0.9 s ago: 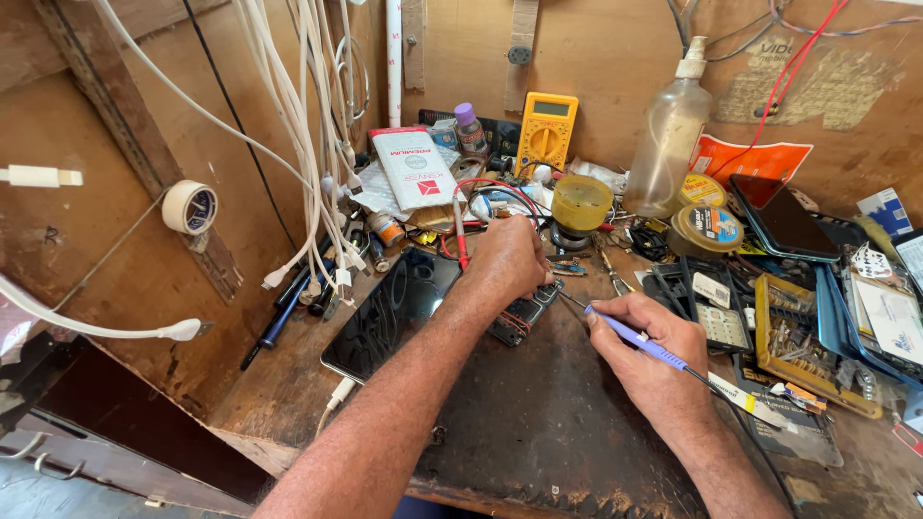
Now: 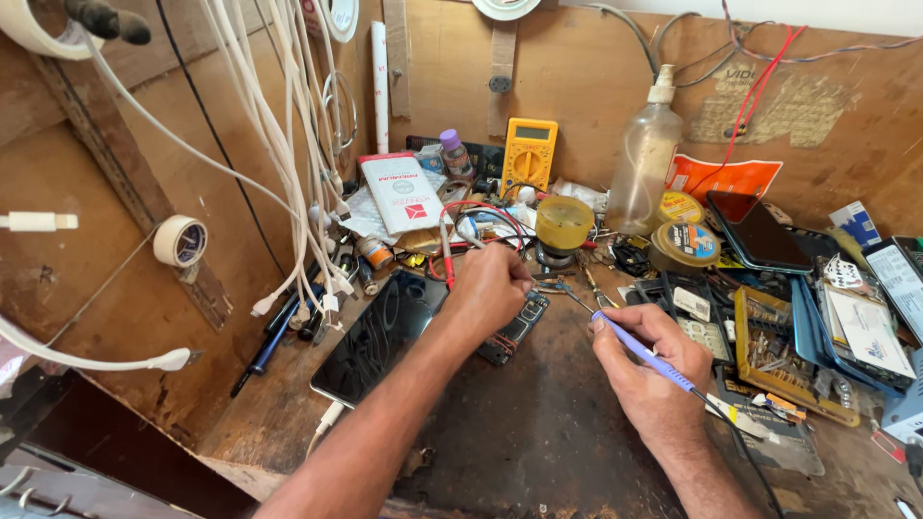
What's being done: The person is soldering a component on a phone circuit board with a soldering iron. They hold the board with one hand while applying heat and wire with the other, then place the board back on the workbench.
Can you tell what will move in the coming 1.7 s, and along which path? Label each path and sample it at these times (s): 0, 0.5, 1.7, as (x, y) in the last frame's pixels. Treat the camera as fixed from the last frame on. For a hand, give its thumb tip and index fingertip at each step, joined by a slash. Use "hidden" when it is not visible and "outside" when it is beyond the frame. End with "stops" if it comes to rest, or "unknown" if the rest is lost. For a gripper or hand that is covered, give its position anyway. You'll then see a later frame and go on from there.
purple soldering iron: (639, 350) (640, 349) (600, 347)
left hand: (522, 281)/(524, 279) (532, 337)/(508, 297) (537, 351)/(513, 298)
right hand: (599, 326)/(605, 315) (605, 325)/(609, 313) (574, 324)/(566, 313)

